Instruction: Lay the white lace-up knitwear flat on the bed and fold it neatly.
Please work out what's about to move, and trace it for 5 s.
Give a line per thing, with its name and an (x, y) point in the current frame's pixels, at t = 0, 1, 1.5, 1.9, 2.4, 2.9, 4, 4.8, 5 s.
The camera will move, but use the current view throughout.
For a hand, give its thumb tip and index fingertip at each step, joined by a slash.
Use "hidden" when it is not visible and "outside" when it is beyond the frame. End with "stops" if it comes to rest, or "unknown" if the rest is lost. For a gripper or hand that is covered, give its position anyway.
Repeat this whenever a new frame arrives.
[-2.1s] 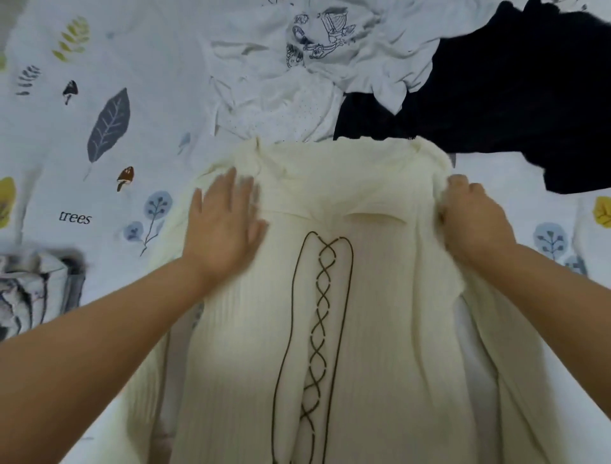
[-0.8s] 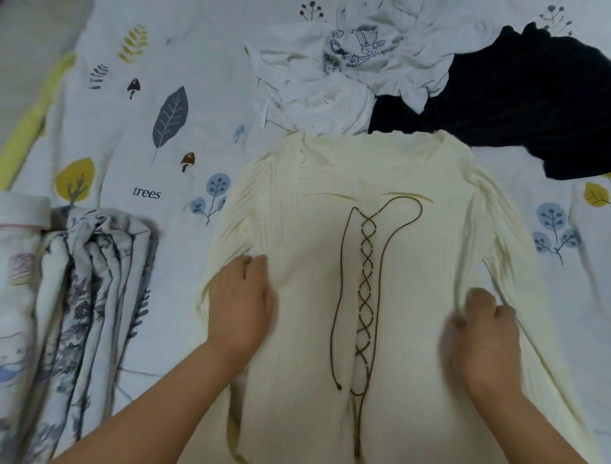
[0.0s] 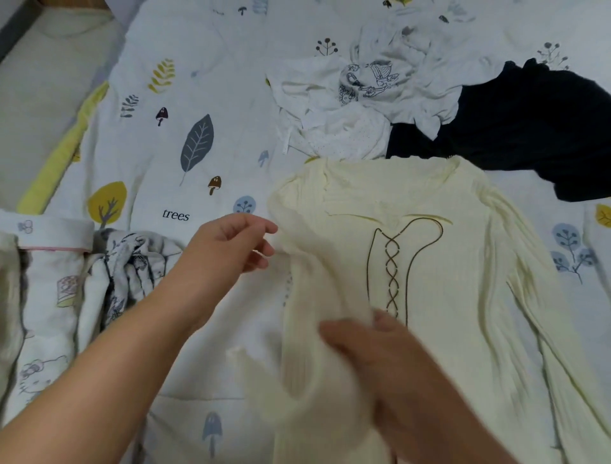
cream-white lace-up knit top: (396, 301) (400, 292) (394, 299) (385, 305) (390, 301) (453, 304) (397, 315) stops
left hand: (260, 227)/(278, 230) (297, 186)/(299, 196) (308, 200)/(299, 204) (321, 185)/(318, 168) (439, 341)/(423, 300) (542, 303)/(548, 329) (358, 286)/(376, 294) (347, 301)/(344, 306) (354, 331)/(346, 336)
right hand: (303, 347)/(297, 330) (498, 392)/(480, 390) (520, 407)/(477, 383) (504, 375)/(523, 344) (566, 378)/(593, 363) outside (432, 316)/(426, 300) (472, 280)/(476, 269) (342, 423)/(362, 413)

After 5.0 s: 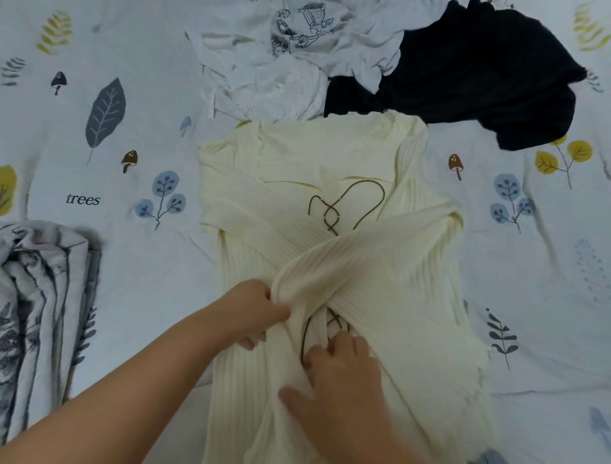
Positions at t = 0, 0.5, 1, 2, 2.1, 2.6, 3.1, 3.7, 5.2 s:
cream-white lace-up knit top: (334, 282) (334, 292) (338, 295) (339, 303) (339, 305) (333, 233) (342, 179) (333, 202) (330, 265)
left hand: (289, 307)/(284, 312) (291, 328)/(316, 322) (246, 377)/(244, 361) (203, 446)/(258, 413) (243, 429)/(264, 416) (251, 236)/(244, 234) (202, 128)/(208, 114) (217, 185)/(211, 181) (251, 275)/(231, 258)
right hand: (269, 406)/(297, 391) (295, 350)/(289, 334) (328, 368)/(335, 356) (511, 412)/(447, 358) (478, 394)/(443, 370) (426, 225)/(440, 245) (459, 136)/(453, 120) (428, 188)/(431, 190) (420, 275)/(442, 239)

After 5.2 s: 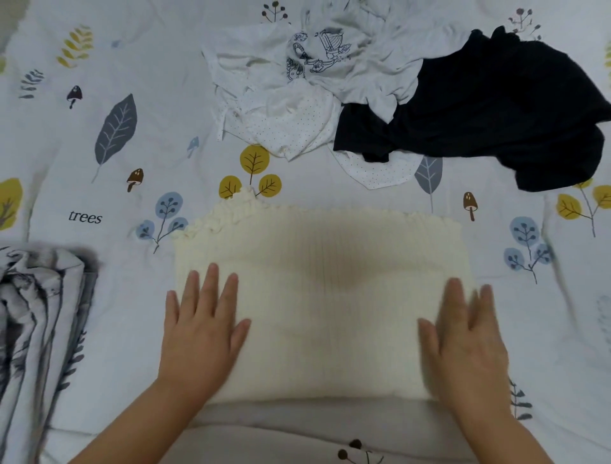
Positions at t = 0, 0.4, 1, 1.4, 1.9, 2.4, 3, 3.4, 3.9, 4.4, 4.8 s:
cream-white lace-up knit top: (329, 304) (329, 305) (235, 320) (231, 312) (236, 309) (193, 366) hidden hidden outside hidden outside
left hand: (246, 311)/(228, 287) (243, 366)/(245, 335) (156, 267)/(192, 292) (191, 283)/(165, 247) (219, 309)/(192, 267) (173, 355)/(156, 295) unknown
right hand: (424, 323)/(450, 286) (451, 349)/(453, 344) (178, 375)/(178, 328) (261, 306)/(285, 267) (267, 322)/(297, 277) (246, 365)/(259, 305) unknown

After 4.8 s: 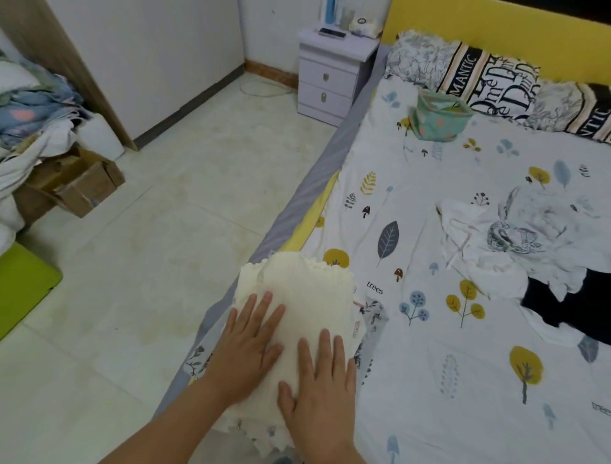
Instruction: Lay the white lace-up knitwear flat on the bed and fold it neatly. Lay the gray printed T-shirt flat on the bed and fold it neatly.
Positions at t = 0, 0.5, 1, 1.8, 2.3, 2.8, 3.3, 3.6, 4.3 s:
cream-white lace-up knit top: (291, 330) (305, 334) (305, 334) hidden hidden hidden hidden hidden hidden
gray printed T-shirt: (544, 234) (544, 234) (544, 234) (544, 234) (544, 234) (561, 258) outside outside outside
left hand: (282, 336)/(283, 301) (316, 329)/(314, 307) (553, 417)/(530, 376) (555, 320)/(546, 307) (505, 295)/(513, 276) (550, 286)/(548, 253) outside outside unknown
right hand: (283, 388)/(304, 353) (370, 386)/(365, 368) outside/(606, 452) outside (548, 289)/(554, 273) (569, 307)/(584, 317) outside outside unknown

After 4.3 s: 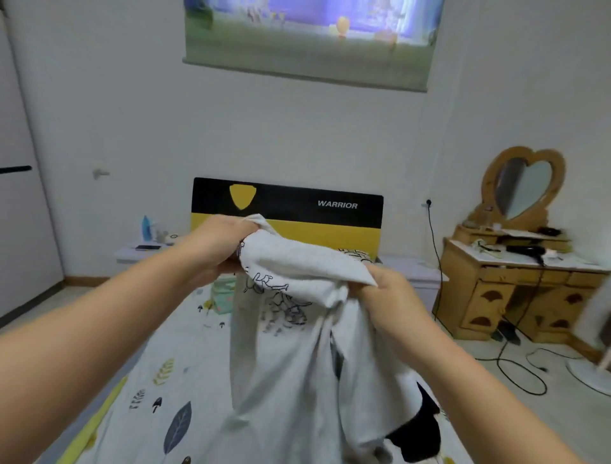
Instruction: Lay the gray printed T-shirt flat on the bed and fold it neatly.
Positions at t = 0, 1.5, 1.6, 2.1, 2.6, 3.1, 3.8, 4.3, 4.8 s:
gray printed T-shirt: (305, 340) (323, 356) (316, 354) (313, 361) (342, 388) (307, 371) (347, 405) (386, 414) (294, 415)
left hand: (262, 230)/(274, 238) (310, 262)/(319, 261) (307, 259)/(318, 258) (302, 271)/(299, 258) (311, 254)/(303, 283) (261, 207)/(263, 229) (301, 299)/(312, 297) (341, 316)/(340, 328) (284, 238)/(284, 251)
right hand: (356, 286)/(333, 287) (399, 276)/(390, 268) (356, 280)/(362, 264) (378, 250)/(372, 268) (327, 276)/(354, 283) (400, 373)/(395, 322) (423, 271)/(419, 283) (408, 279)/(411, 289) (428, 414)/(421, 406)

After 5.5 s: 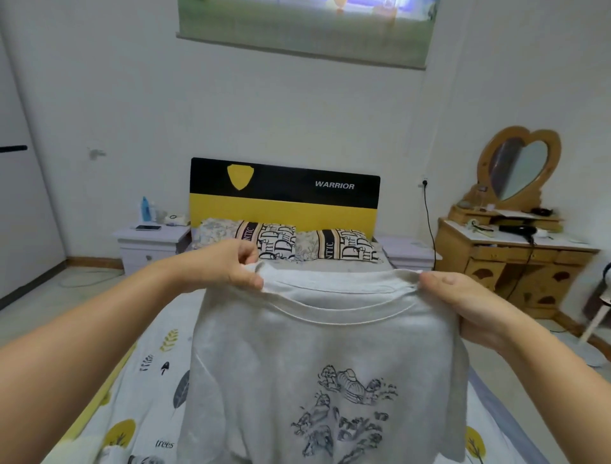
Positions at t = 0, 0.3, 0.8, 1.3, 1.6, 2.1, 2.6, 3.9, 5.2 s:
gray printed T-shirt: (329, 373) (352, 369) (369, 393) (382, 403) (377, 454) outside outside outside outside
left hand: (270, 293)/(249, 268) (261, 302)/(259, 301) (283, 288)/(280, 288) (276, 321)/(272, 326) (276, 369)/(273, 369) (265, 345)/(251, 344) (273, 383)/(266, 387) (256, 409)/(248, 410) (272, 406)/(269, 407)
right hand: (405, 276)/(393, 289) (457, 279)/(453, 273) (462, 323)/(468, 327) (450, 335)/(460, 353) (469, 349)/(475, 366) (512, 335)/(517, 354) (390, 384)/(396, 396) (346, 406)/(353, 406) (347, 410)/(348, 408)

